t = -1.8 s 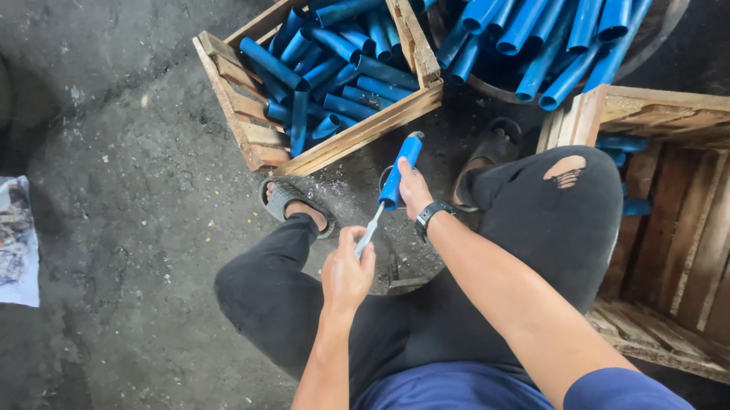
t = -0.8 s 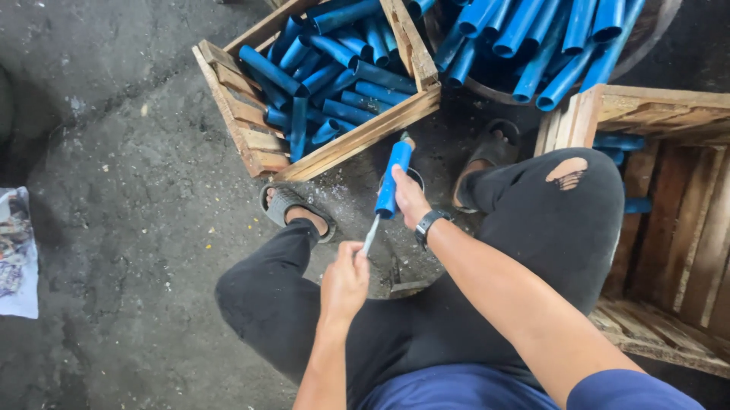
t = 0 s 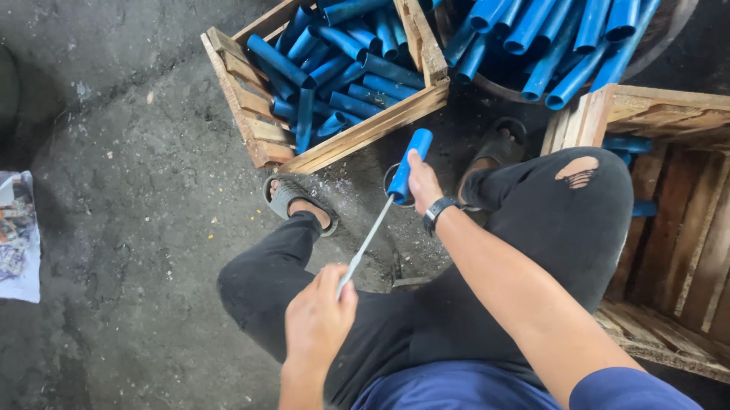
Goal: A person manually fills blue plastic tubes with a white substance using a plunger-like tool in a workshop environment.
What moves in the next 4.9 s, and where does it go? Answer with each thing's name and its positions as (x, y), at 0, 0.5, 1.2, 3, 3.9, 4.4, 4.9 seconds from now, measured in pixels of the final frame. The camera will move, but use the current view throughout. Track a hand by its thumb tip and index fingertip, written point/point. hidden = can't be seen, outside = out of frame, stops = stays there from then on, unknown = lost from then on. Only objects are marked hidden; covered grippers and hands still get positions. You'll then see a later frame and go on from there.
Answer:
metal rod with cloth swab tip: (366, 243) (382, 221) (352, 271) (341, 199) (334, 193) (344, 197) (333, 204)
blue plastic tube: (394, 73) (394, 73) (394, 73) (394, 73) (358, 57) (365, 26) (430, 35)
left hand: (348, 287)/(346, 276) (375, 248)/(372, 237) (320, 326)/(322, 315) (291, 251)/(297, 243) (314, 233)/(312, 226) (323, 233)/(321, 226) (312, 238)/(312, 228)
right hand: (414, 151)/(405, 166) (400, 163)/(402, 178) (424, 157)/(409, 173) (598, 256)/(601, 270) (357, 71)/(352, 56) (374, 25)/outside (446, 39)/(457, 6)

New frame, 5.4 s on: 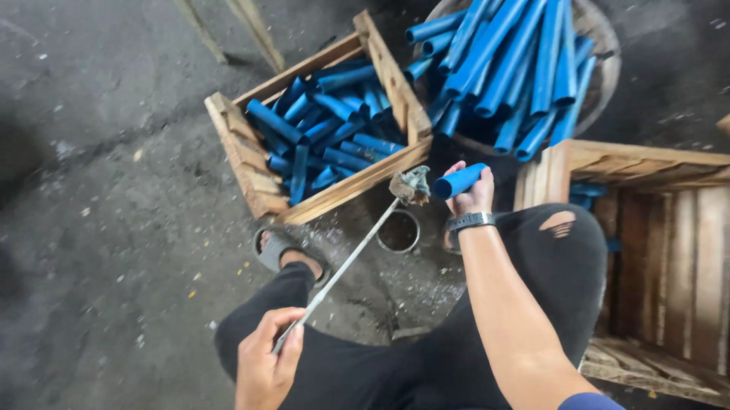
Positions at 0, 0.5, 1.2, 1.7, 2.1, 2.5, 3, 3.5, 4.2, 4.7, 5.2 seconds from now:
metal rod with cloth swab tip: (348, 262) (371, 282) (361, 299) (391, 263) (375, 292) (391, 263) (391, 259) (386, 277) (359, 281) (358, 261) (363, 246)
blue plastic tube: (460, 181) (428, 205) (420, 218) (412, 218) (426, 204) (413, 206) (411, 214) (415, 213) (442, 193) (658, 206) hidden
left hand: (297, 328)/(301, 316) (339, 329)/(344, 320) (321, 360)/(324, 349) (383, 291)/(383, 280) (347, 351)/(347, 339) (383, 297)/(380, 286) (379, 288)/(378, 278) (365, 326)/(369, 309) (318, 347)/(318, 327) (329, 295)/(332, 282) (345, 276)/(346, 265)
right hand: (487, 166)/(465, 167) (444, 177)/(422, 189) (431, 197)/(420, 204) (412, 203)/(411, 207) (428, 191)/(417, 196) (412, 190)/(411, 194) (410, 196)/(411, 200) (416, 193)/(413, 200) (451, 176)/(441, 180) (687, 200)/(660, 189) (596, 228)/(607, 236)

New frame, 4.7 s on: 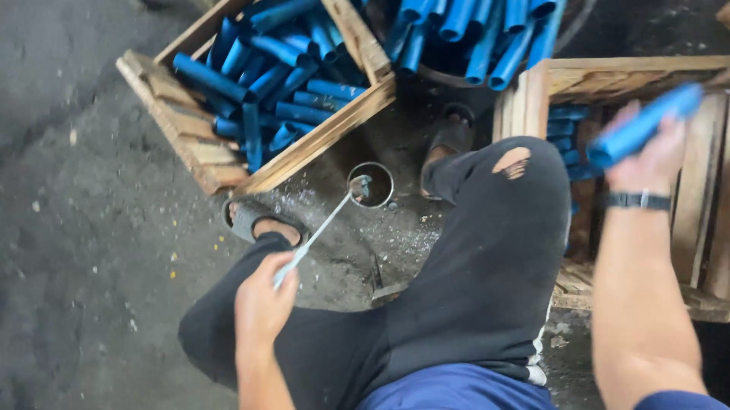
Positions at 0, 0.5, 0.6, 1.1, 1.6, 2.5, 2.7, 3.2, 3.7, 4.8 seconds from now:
metal rod with cloth swab tip: (318, 231) (327, 211) (328, 208) (309, 182) (309, 180) (330, 195) (326, 193) (338, 201) (333, 210) (313, 234)
blue plastic tube: (335, 90) (335, 90) (335, 90) (314, 84) (332, 85) (378, 31) (391, 30) (419, 78) (416, 129) (415, 162)
left hand: (290, 274)/(293, 258) (311, 246)/(310, 233) (314, 241)/(312, 230) (302, 218)/(302, 211) (306, 217)/(303, 213) (319, 224)/(315, 218) (315, 222)/(312, 216) (336, 231)/(330, 224) (321, 230)/(320, 228) (289, 269)/(292, 263)
right hand: (677, 114)/(648, 105) (577, 154)/(589, 161) (595, 81)/(592, 72) (298, 82)/(301, 76) (316, 92)/(312, 75) (352, 37)/(354, 5) (367, 36)/(370, 10) (423, 53)/(413, 48) (419, 109)/(409, 120) (421, 151)/(419, 164)

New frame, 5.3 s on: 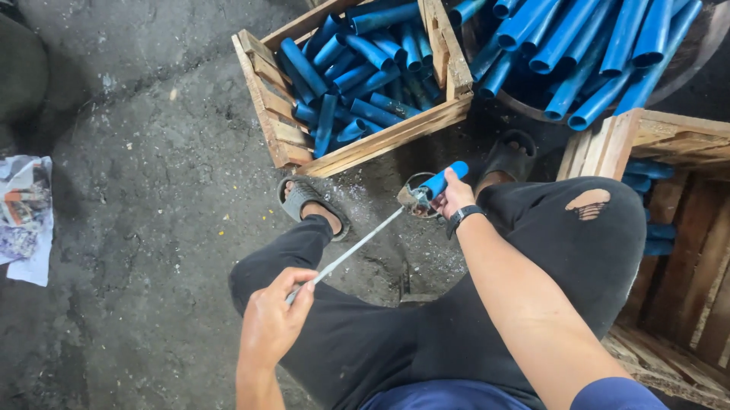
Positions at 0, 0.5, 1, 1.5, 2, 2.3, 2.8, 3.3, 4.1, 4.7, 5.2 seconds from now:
metal rod with cloth swab tip: (349, 253) (402, 217) (377, 239) (394, 225) (396, 226) (370, 259) (404, 227) (355, 255) (403, 222) (394, 209) (374, 194)
blue plastic tube: (440, 182) (428, 191) (428, 186) (425, 190) (421, 192) (425, 189) (418, 201) (431, 185) (651, 285) hidden hidden
left hand: (308, 287)/(315, 281) (390, 235)/(387, 230) (343, 283)/(345, 262) (374, 260)/(375, 245) (383, 255)/(379, 243) (340, 304)/(339, 294) (399, 242)/(395, 239) (314, 305)/(319, 289) (386, 236)/(386, 236) (372, 230)/(372, 233) (356, 218)/(357, 219)
right hand: (450, 168)/(443, 182) (431, 177)/(429, 191) (431, 176)/(436, 189) (422, 178)/(429, 192) (421, 178)/(426, 193) (427, 176)/(423, 190) (417, 187)/(418, 203) (435, 172)/(433, 183) (668, 268)/(657, 275) (534, 37)/(528, 26) (439, 228)/(449, 223)

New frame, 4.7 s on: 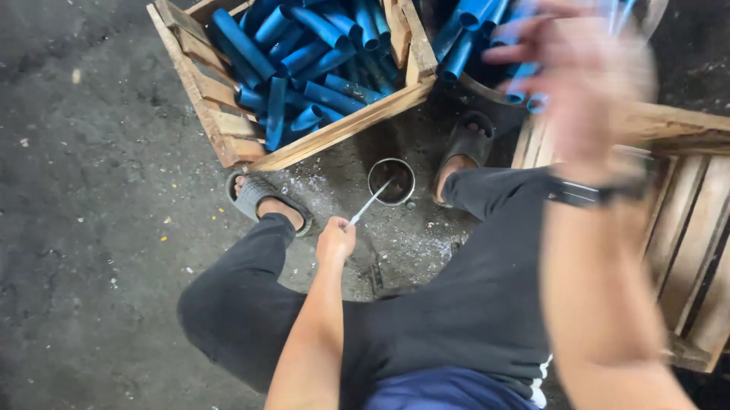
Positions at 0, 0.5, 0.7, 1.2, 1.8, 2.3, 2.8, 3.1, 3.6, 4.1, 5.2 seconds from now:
metal rod with cloth swab tip: (370, 202) (346, 187) (345, 185) (331, 171) (329, 203) (335, 211) (316, 191) (358, 194) (360, 200) (330, 209) (333, 200)
metal mug with handle: (391, 181) (391, 181) (391, 181) (380, 159) (371, 148) (373, 135) (369, 113) (373, 108) (375, 110) (374, 144) (374, 181)
left hand: (348, 226)/(347, 228) (329, 214)/(330, 214) (330, 214)/(331, 211) (320, 205)/(321, 205) (306, 230)/(301, 221) (313, 256)/(308, 247) (299, 242)/(297, 233) (340, 243)/(353, 247) (350, 254)/(352, 245) (317, 252)/(311, 241) (321, 228)/(328, 232)
right hand: (549, 26)/(537, 10) (408, 211)/(416, 205) (412, 207)/(404, 216) (400, 191)/(411, 180) (394, 189)/(399, 178) (391, 185)/(397, 173) (391, 166)/(395, 156) (394, 164)/(400, 154) (394, 166)/(400, 155) (392, 185)/(395, 178) (313, 95)/(319, 99)

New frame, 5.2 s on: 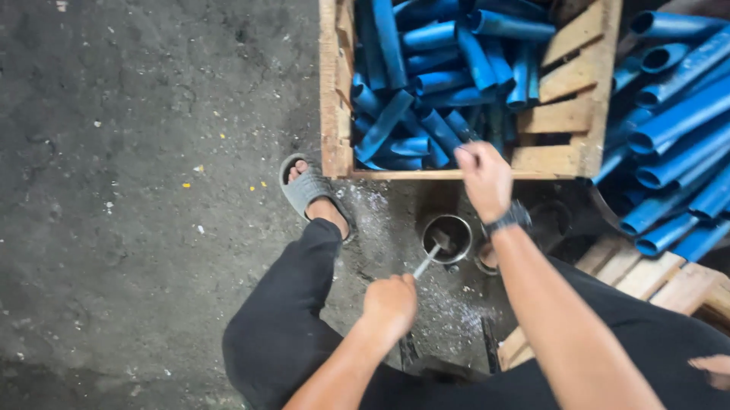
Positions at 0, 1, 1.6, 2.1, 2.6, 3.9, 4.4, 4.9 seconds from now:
metal rod with cloth swab tip: (425, 262) (435, 276) (452, 297) (451, 343) (452, 389) (489, 326) (494, 378) (481, 317)
blue plastic tube: hidden outside (664, 267) (484, 256) (480, 250) (441, 247) (454, 254) (438, 249)
left hand: (405, 288)/(404, 291) (408, 301)/(407, 287) (419, 321)/(422, 306) (411, 385)/(413, 362) outside (461, 346)/(460, 350) outside (459, 338)/(457, 337)
right hand: (460, 148)/(460, 152) outside outside/(690, 280) (510, 253)/(498, 257) (499, 244)/(490, 250) (455, 233)/(447, 243) (464, 237)/(460, 258) (452, 236)/(445, 247)

